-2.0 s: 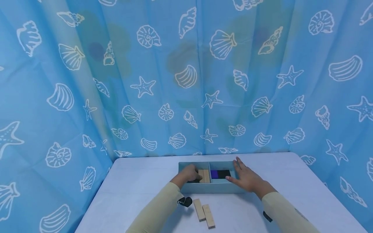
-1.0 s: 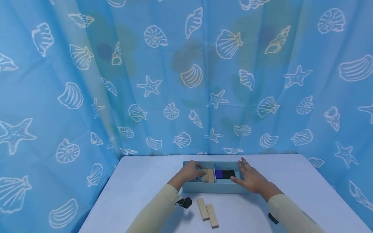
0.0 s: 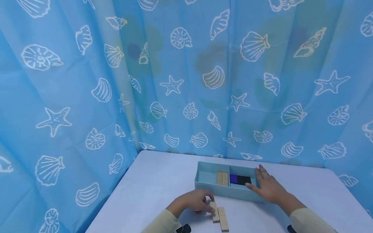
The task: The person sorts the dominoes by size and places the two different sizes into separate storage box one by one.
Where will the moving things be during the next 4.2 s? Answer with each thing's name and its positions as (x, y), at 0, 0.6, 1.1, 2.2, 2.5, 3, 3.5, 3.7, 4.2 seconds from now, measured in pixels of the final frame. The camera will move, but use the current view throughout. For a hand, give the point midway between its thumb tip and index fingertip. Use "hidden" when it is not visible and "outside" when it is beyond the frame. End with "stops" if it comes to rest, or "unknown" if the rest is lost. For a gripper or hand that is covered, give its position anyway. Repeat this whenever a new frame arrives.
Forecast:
large plain wooden domino: (214, 212) (215, 210) (215, 211) (214, 203) (214, 199) (214, 188) (216, 174) stops
left hand: (216, 201) (217, 205) (218, 204) (218, 195) (219, 192) (218, 180) (219, 168) (219, 166) (219, 169)

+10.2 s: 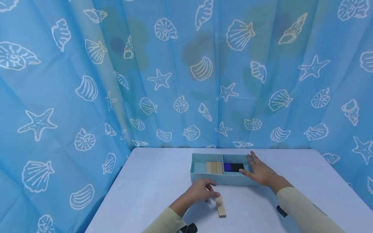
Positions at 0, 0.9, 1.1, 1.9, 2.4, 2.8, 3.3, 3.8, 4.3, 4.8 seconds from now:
large plain wooden domino: (221, 206) (220, 205) (221, 205) (224, 203) (218, 189) (213, 180) (205, 167) (204, 161) (209, 161) (208, 165)
left hand: (220, 187) (222, 202) (224, 201) (226, 198) (221, 185) (216, 175) (208, 163) (207, 157) (212, 157) (212, 159)

